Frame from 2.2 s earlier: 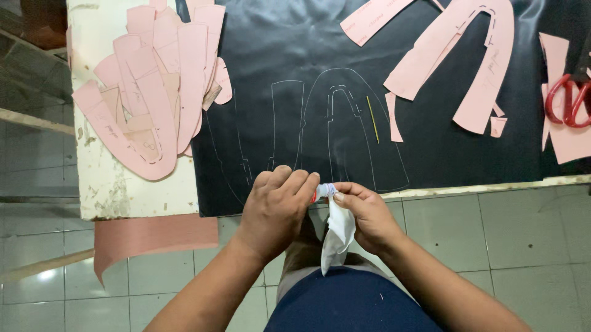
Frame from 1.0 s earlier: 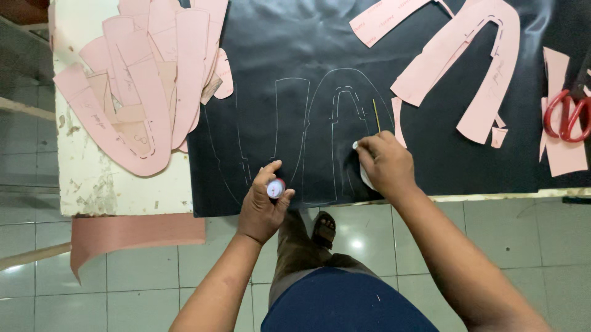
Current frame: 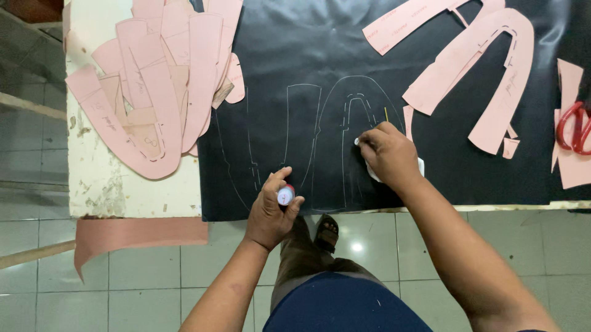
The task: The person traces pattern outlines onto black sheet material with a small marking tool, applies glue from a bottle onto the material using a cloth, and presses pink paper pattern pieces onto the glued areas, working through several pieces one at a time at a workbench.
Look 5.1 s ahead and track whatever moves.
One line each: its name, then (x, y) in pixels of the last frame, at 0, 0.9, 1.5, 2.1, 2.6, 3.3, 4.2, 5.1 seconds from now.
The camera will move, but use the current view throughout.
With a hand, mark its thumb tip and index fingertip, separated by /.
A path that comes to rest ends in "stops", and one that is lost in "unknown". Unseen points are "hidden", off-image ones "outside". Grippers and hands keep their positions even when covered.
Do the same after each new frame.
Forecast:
white cloth: (373, 172) (379, 193) (376, 207) (359, 189) (355, 188) (360, 205) (379, 186) (372, 171)
right hand: (355, 150)/(358, 146) (358, 176)/(358, 172) (359, 188)/(360, 184) (362, 193)/(363, 188) (358, 193)/(359, 189) (366, 205)/(366, 199) (362, 173)/(363, 169) (355, 157)/(357, 153)

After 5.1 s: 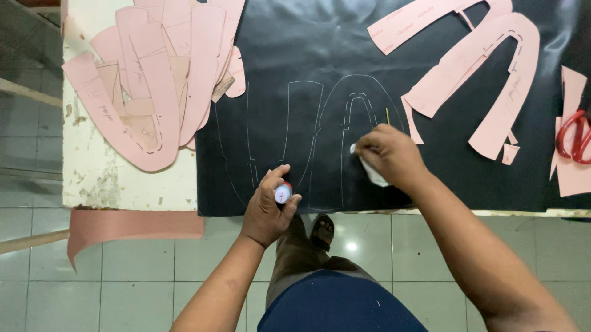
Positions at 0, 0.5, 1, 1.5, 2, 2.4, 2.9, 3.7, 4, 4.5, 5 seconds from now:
small glue bottle with red label: (284, 193) (283, 193) (283, 193) (283, 193) (283, 193) (284, 193) (306, 207) (231, 207) (139, 199) (83, 159) (82, 162)
white cloth: (372, 172) (376, 173) (348, 185) (373, 182) (371, 175) (419, 197) (348, 240) (360, 198) (330, 201) (208, 79) (160, 0)
left hand: (299, 197)/(282, 179) (300, 197)/(283, 179) (300, 197)/(283, 179) (299, 197)/(283, 179) (299, 198)/(283, 180) (299, 199)/(283, 180) (322, 217)/(304, 191) (252, 204)/(231, 186) (167, 195)/(139, 184) (113, 158)/(87, 147) (151, 193)/(114, 178)
right hand: (356, 157)/(357, 152) (364, 146)/(364, 141) (354, 184)/(354, 181) (357, 167)/(355, 161) (355, 161)/(351, 157) (355, 192)/(353, 185) (354, 219)/(345, 219) (380, 199)/(372, 183) (356, 197)/(351, 192) (211, 58)/(208, 49) (326, 123)/(332, 110)

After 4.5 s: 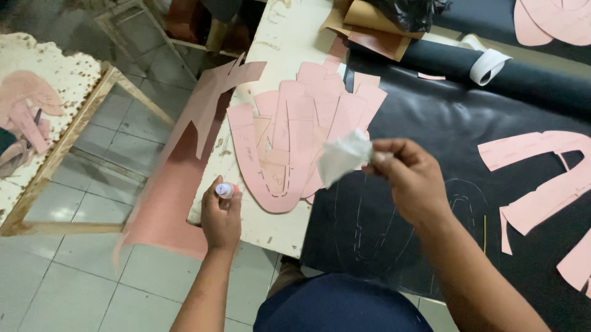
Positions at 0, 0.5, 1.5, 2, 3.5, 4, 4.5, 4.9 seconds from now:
white cloth: (344, 156) (324, 89) stops
thin yellow marking tool: (485, 235) (485, 235) (499, 240) (434, 228) hidden hidden hidden hidden
small rounded pink pattern piece: (365, 155) (365, 155) (365, 155) (365, 155) (413, 198) (381, 208) (382, 201) (385, 198)
left hand: (238, 193)/(219, 178) (256, 231)/(238, 212) (321, 246)/(315, 219) (319, 205)/(312, 181) (317, 204)/(309, 181) (321, 211)/(314, 183) (361, 223)/(366, 202) (363, 215)/(363, 193)
right hand: (379, 155)/(374, 145) (427, 216)/(433, 206) (488, 242)/(506, 234) (442, 216)/(432, 215) (426, 216)/(426, 211) (387, 231)/(393, 218) (390, 225)/(395, 215) (396, 223)/(401, 210)

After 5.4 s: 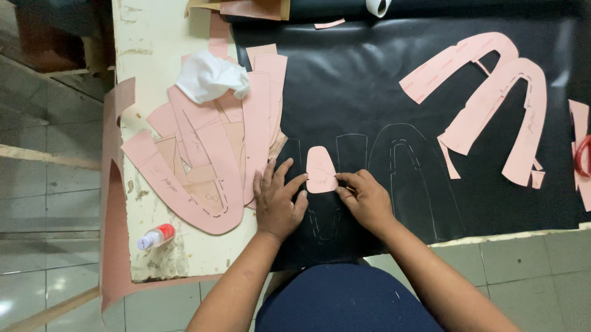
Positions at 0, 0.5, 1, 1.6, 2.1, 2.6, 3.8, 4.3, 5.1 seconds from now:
small rounded pink pattern piece: (320, 170) (314, 164) (320, 168) (322, 179) stops
left hand: (305, 196)/(306, 179) (305, 190)/(296, 171) (310, 195)/(307, 171) (312, 198)/(298, 171) (312, 199)/(303, 172) (312, 199)/(304, 173) (313, 200)/(305, 178) stops
right hand: (338, 190)/(337, 176) (330, 166)/(330, 157) (337, 180)/(339, 157) (329, 190)/(331, 155) (337, 191)/(341, 160) (335, 191)/(338, 162) (340, 186)/(338, 164) (335, 192)/(337, 163) (339, 189)/(336, 161)

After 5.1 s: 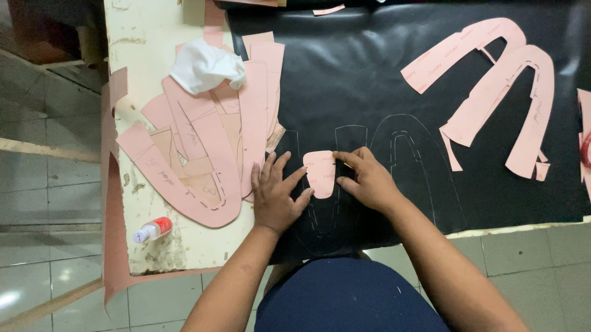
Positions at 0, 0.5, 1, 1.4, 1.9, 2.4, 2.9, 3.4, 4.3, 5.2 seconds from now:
thin yellow marking tool: (347, 165) (345, 166) (345, 164) (345, 163) (346, 161) (312, 175) (308, 170) (307, 167) (305, 159) (305, 157)
small rounded pink pattern piece: (319, 173) (320, 174) (320, 173) (319, 172) (320, 169) (320, 165) (319, 160) (315, 175) stops
left hand: (311, 192)/(304, 170) (313, 193)/(304, 170) (313, 193)/(304, 170) (313, 192)/(306, 169) (320, 205)/(323, 186) (333, 208)/(324, 193) (334, 210)/(329, 201) (333, 208)/(322, 178) (332, 211)/(328, 188) (331, 210)/(328, 184)
right hand: (338, 181)/(336, 153) (333, 198)/(335, 153) (336, 195)/(339, 155) (333, 195)/(335, 155) (339, 180)/(340, 145) (308, 176)/(312, 175) (308, 181)/(310, 177) (306, 162)/(310, 161) stops

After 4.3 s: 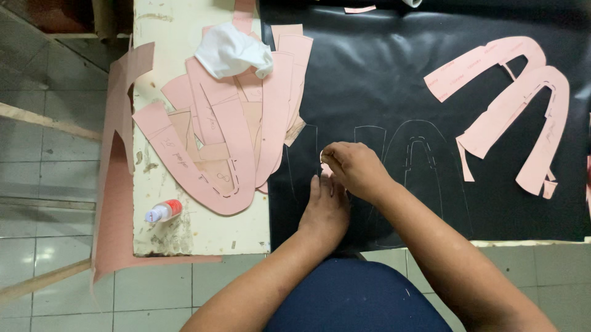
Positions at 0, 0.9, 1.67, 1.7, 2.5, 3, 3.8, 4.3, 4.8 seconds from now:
thin yellow marking tool: (322, 155) (322, 153) (340, 145) (342, 145) (355, 160) (356, 162) (350, 193) hidden hidden
left hand: (341, 209)/(339, 187) (341, 208)/(340, 183) (337, 200)/(341, 176) (337, 200)/(341, 172) (334, 199)/(337, 184) (332, 196)/(339, 185) (319, 183)/(334, 182) (318, 183)/(332, 180) (327, 193)/(332, 183)
right hand: (322, 158)/(325, 156) (324, 157)/(326, 155) (341, 144)/(342, 141) (343, 144)/(344, 141) (361, 158)/(361, 155) (361, 161)/(363, 157) (356, 196)/(354, 191) (340, 201)/(341, 195) (359, 175)/(356, 173)

